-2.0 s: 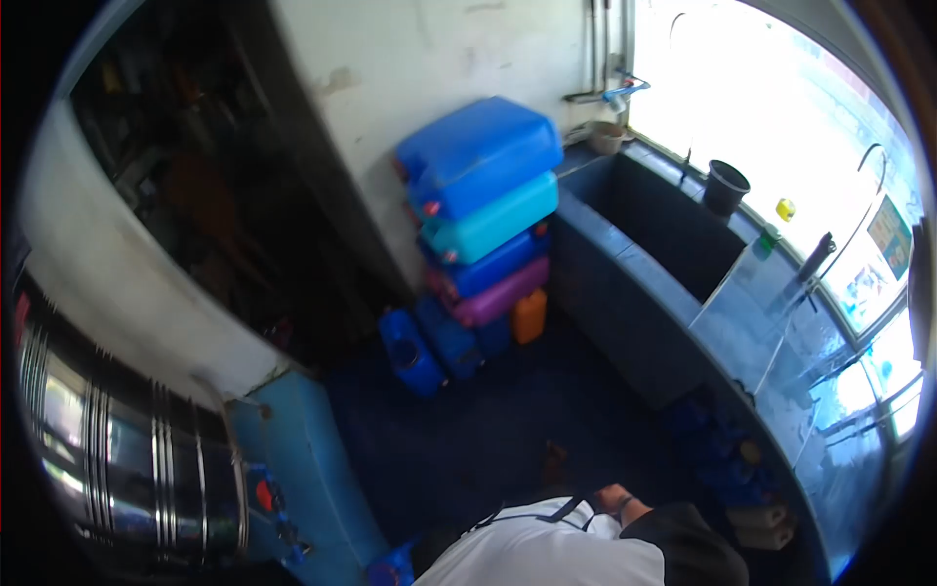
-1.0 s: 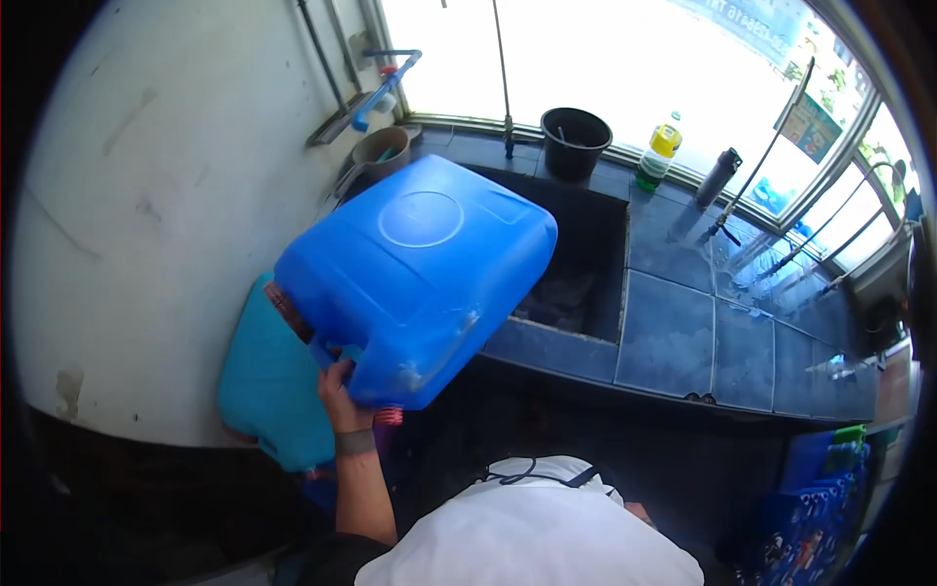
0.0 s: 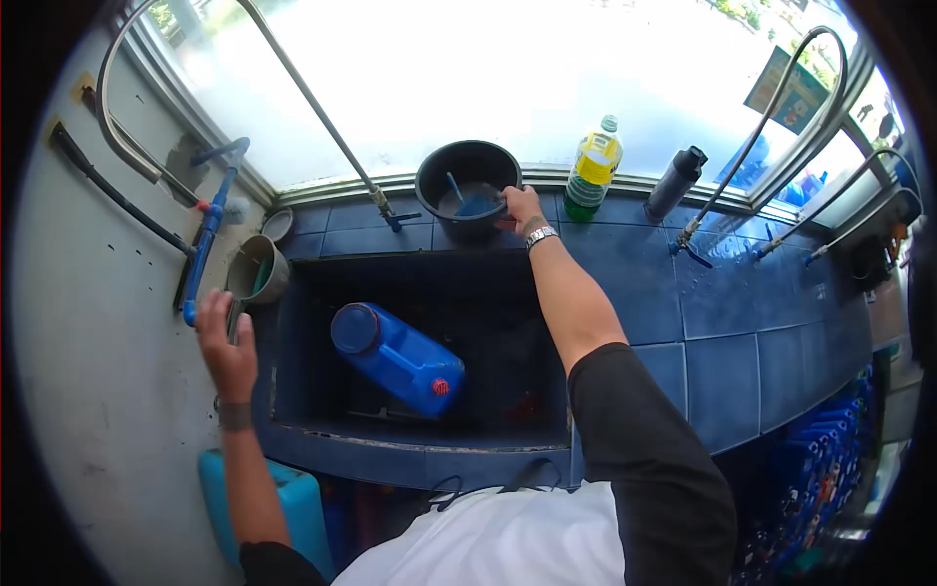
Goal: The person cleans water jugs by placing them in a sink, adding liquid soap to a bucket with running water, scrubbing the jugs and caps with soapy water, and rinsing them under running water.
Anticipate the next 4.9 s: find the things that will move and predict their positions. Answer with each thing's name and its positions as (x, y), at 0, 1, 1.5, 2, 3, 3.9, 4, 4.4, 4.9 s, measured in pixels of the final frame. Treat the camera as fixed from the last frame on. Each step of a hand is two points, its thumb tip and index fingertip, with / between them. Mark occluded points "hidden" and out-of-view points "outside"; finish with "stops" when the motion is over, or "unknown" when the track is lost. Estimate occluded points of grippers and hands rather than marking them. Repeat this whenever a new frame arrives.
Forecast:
black bucket: (468, 189) (329, 335) (329, 316) stops
green soap bottle with yellow label: (591, 171) (591, 171) (591, 171) (597, 163) (419, 268) (484, 286) (550, 275) (647, 177) (652, 178)
left hand: (242, 317)/(230, 295) (310, 392)/(310, 376) (270, 322)/(272, 310) (287, 357)/(266, 353) (289, 356)/(273, 343) (325, 349)/(321, 341) (327, 347)/(322, 340) (339, 341)/(328, 324) (349, 326)/(349, 315)
right hand: (506, 184)/(519, 185) (343, 364)/(345, 355) (289, 309)/(283, 304) (563, 172)/(625, 161) (375, 310)/(346, 262) (456, 316)/(493, 247) (528, 291)/(568, 237) (635, 178)/(676, 164) (366, 341)/(370, 299)

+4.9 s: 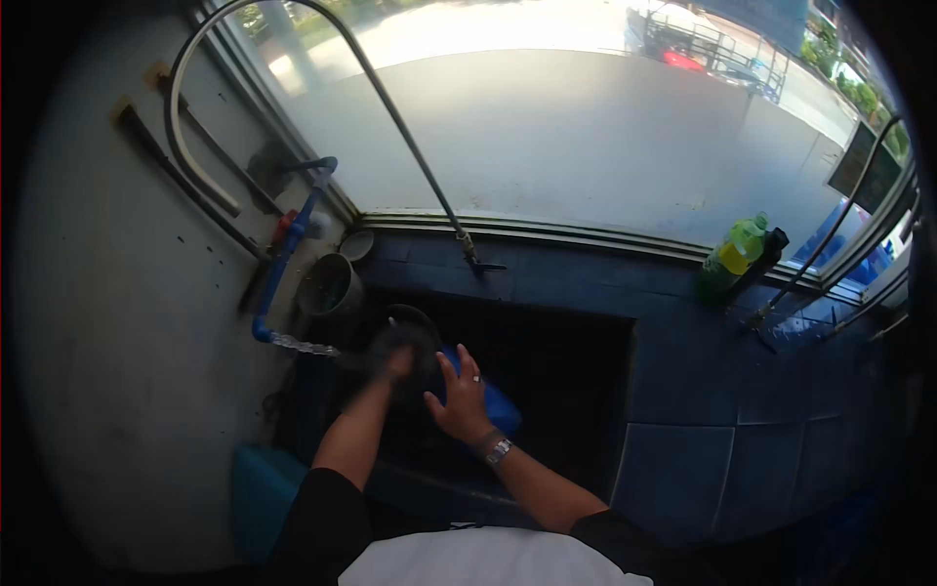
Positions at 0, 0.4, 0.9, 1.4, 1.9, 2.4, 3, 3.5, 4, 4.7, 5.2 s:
black bucket: (395, 346) (395, 346) (395, 346) (395, 346) (387, 361) (389, 361) (381, 364) (380, 366) (380, 366) (393, 359) (393, 359)
left hand: (414, 361)/(416, 350) (367, 352)/(373, 345) (334, 337)/(343, 322) (303, 391)/(313, 385) (343, 390)/(331, 369) (351, 451)/(348, 432) outside outside (338, 505)/(339, 498) (367, 536)/(371, 531) (421, 540)/(424, 537)
right hand: (432, 391)/(444, 352) (377, 379)/(378, 370) (328, 335)/(317, 328) (344, 358)/(344, 355) (407, 369)/(437, 351) (411, 369)/(417, 363) (406, 372)/(411, 361) (408, 371)/(417, 353) (405, 374)/(409, 362) (414, 491)/(413, 493) (448, 572)/(445, 564)

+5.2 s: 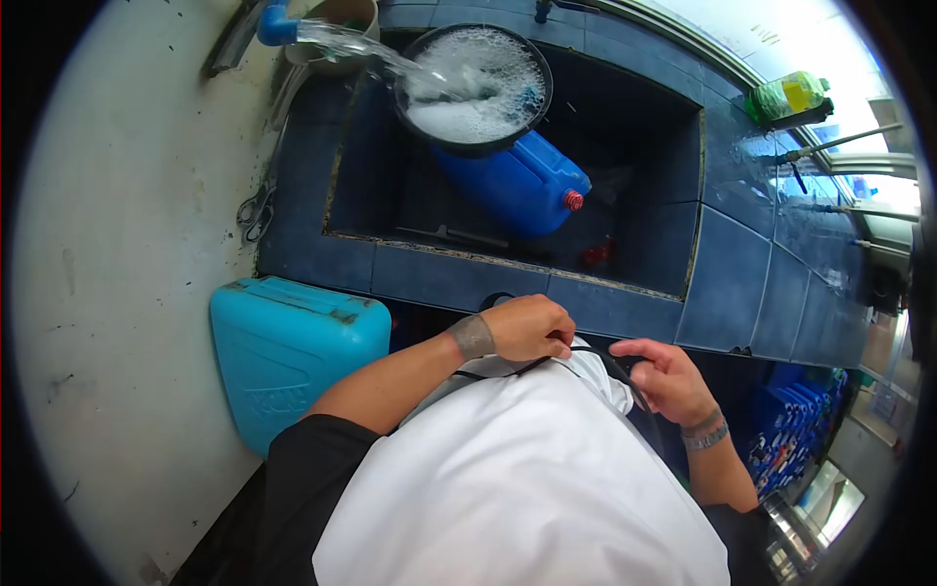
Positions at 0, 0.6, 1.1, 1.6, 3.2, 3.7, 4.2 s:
left hand: (563, 343)/(557, 339) (529, 365)/(527, 361) (456, 262)/(457, 251) (225, 184)/(231, 154) (790, 500)/(800, 480) outside outside
right hand: (636, 376)/(619, 367) (678, 381)/(666, 370) (644, 302)/(634, 286) (673, 299)/(657, 275) unknown

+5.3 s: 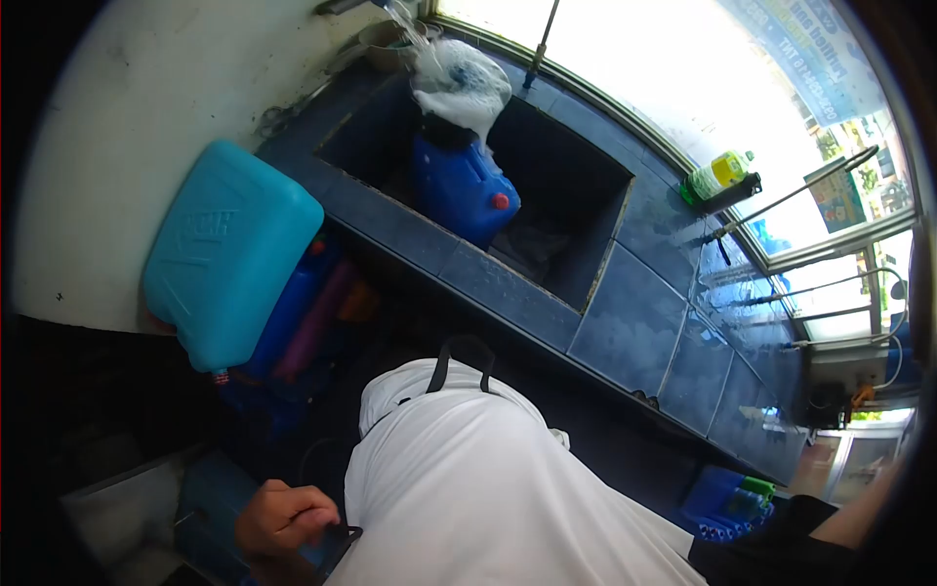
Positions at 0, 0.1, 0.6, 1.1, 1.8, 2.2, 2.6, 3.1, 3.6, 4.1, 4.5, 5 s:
black bucket: (461, 92) (461, 92) (461, 89) (569, 110) (654, 138) stops
green soap bottle with yellow label: (716, 177) (716, 177) (716, 177) (716, 177) (716, 177) (719, 176) (736, 182) (721, 186) (715, 150) (714, 173) stops
left hand: (340, 528)/(339, 512) (281, 517)/(289, 502) (440, 81)/(445, 49) (479, 67)/(487, 62) (446, 82)/(453, 82) (397, 101)/(403, 104) (398, 115)/(405, 119) (431, 93)/(438, 95) (436, 90)/(442, 92) (408, 111)/(417, 114) (342, 366)/(349, 373) (405, 492)/(417, 496)

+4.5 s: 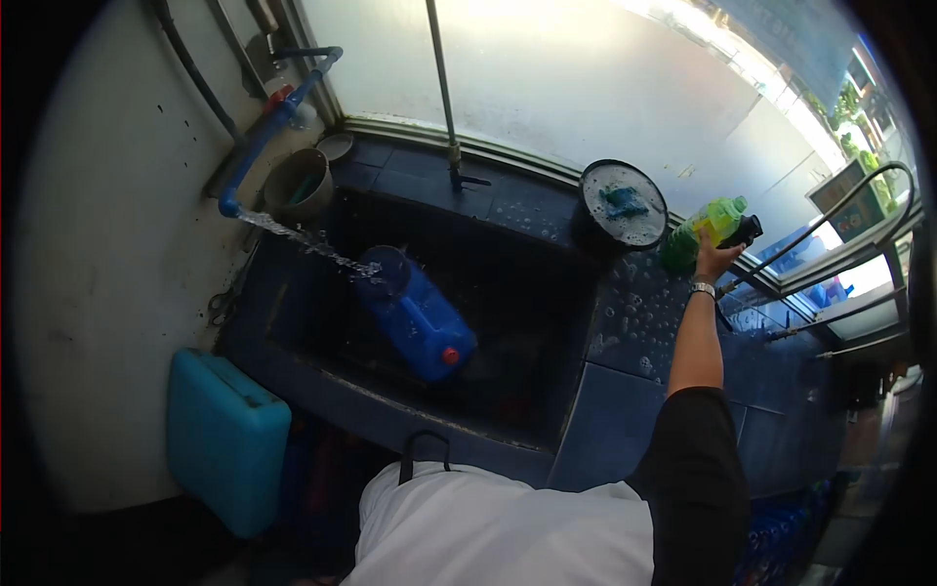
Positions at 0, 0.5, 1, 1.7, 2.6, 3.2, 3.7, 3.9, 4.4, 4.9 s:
left hand: (335, 551)/(344, 551) outside outside (300, 517)/(294, 506) outside unknown
right hand: (704, 228)/(743, 241) (535, 293)/(534, 260) outside unknown

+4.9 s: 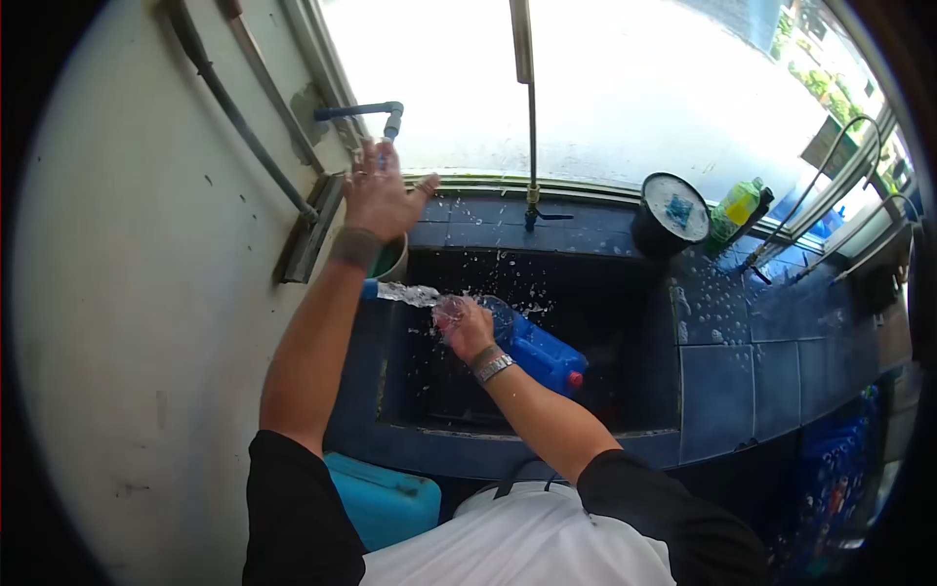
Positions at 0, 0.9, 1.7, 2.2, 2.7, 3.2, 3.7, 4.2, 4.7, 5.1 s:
blue water jug with small red cap: (536, 352) (536, 352) (536, 352) (536, 352) (536, 352) (536, 352) (536, 352) (517, 359) (534, 363) (514, 359)
blue sponge: (678, 209) (678, 209) (678, 209) (678, 209) (678, 209) (678, 209) (674, 215) (689, 195) (522, 331) (519, 303)
left hand: (436, 181)/(397, 153) (591, 421)/(588, 400) (703, 490)/(697, 486) (766, 472)/(759, 468) (654, 556)/(643, 558) (609, 550)/(598, 542) (593, 482)/(589, 473) (536, 353)/(531, 357) (550, 360)/(526, 361) (523, 353)/(514, 356)
right hand: (457, 300)/(449, 299) (711, 515)/(709, 511) (714, 575)/(711, 574) (725, 563)/(723, 564) (830, 414)/(828, 413) (691, 473)/(688, 467) (683, 195)/(686, 188) (679, 187)/(669, 175) (522, 315)/(509, 309) (523, 309)/(513, 301)

